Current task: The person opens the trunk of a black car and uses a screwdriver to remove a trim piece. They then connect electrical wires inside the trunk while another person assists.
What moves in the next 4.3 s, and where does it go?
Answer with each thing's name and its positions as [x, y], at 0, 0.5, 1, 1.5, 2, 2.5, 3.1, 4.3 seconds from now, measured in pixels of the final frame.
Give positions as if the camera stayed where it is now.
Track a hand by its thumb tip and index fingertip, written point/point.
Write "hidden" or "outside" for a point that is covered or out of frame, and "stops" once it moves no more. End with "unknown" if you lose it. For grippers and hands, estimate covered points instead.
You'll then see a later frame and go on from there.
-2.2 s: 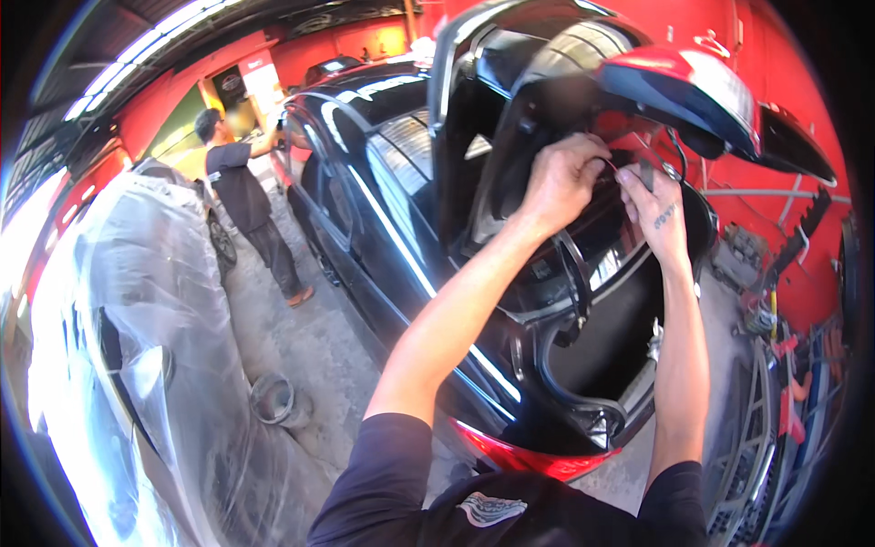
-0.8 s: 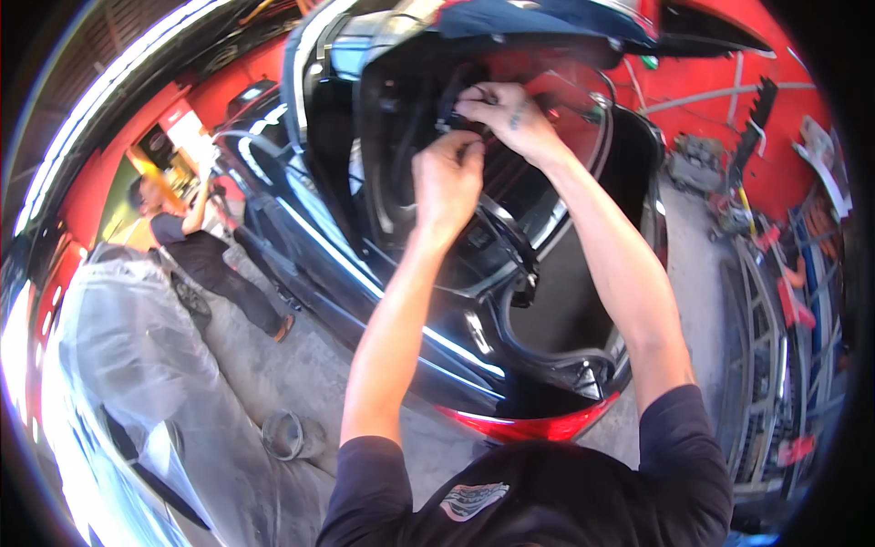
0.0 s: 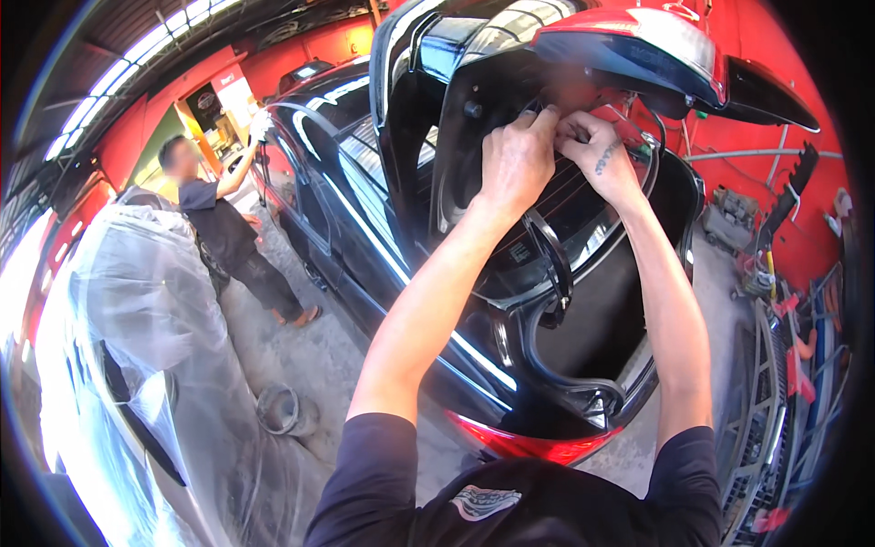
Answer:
thin black electrical wire: [554, 133] [567, 132] [573, 129] [570, 128] [572, 125] [566, 120] [565, 119] [559, 116]
small flat metal blade: [574, 133] [584, 136] [609, 142] [601, 134] [586, 145] [583, 134] [581, 132] [571, 126]
right hand: [557, 137]/[558, 135] [571, 144]/[572, 134] [591, 137]/[587, 125] [586, 130]/[584, 131] [586, 155]/[582, 134] [569, 139]/[576, 111] [570, 137]/[572, 113] [565, 135]/[564, 115]

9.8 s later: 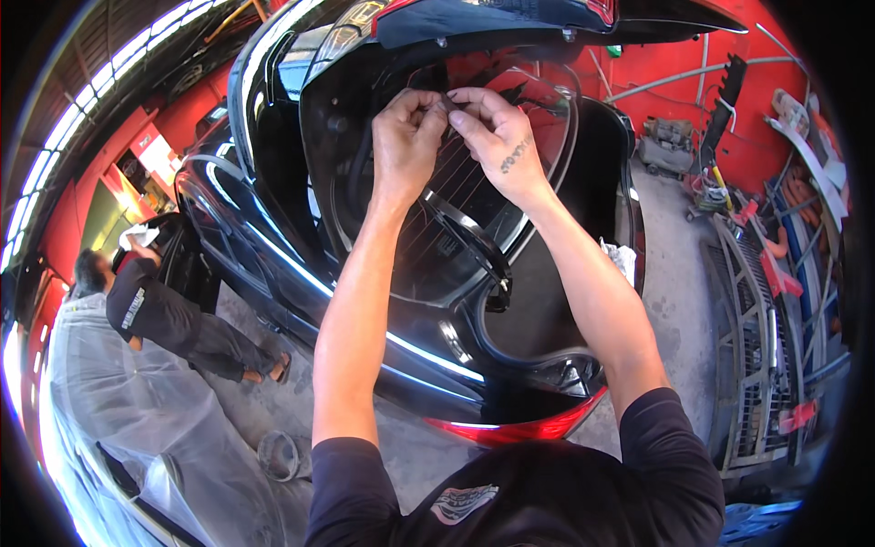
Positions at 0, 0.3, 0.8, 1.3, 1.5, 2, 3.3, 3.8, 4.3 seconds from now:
small flat metal blade: [462, 108] [473, 106] [466, 102] [476, 99] [484, 101] [479, 117] [474, 107] stops
right hand: [455, 119]/[451, 99] [462, 111]/[456, 80] [454, 110]/[469, 98] [460, 108]/[475, 106] [467, 104]/[476, 102] [469, 123]/[465, 102] [467, 115]/[465, 98] stops

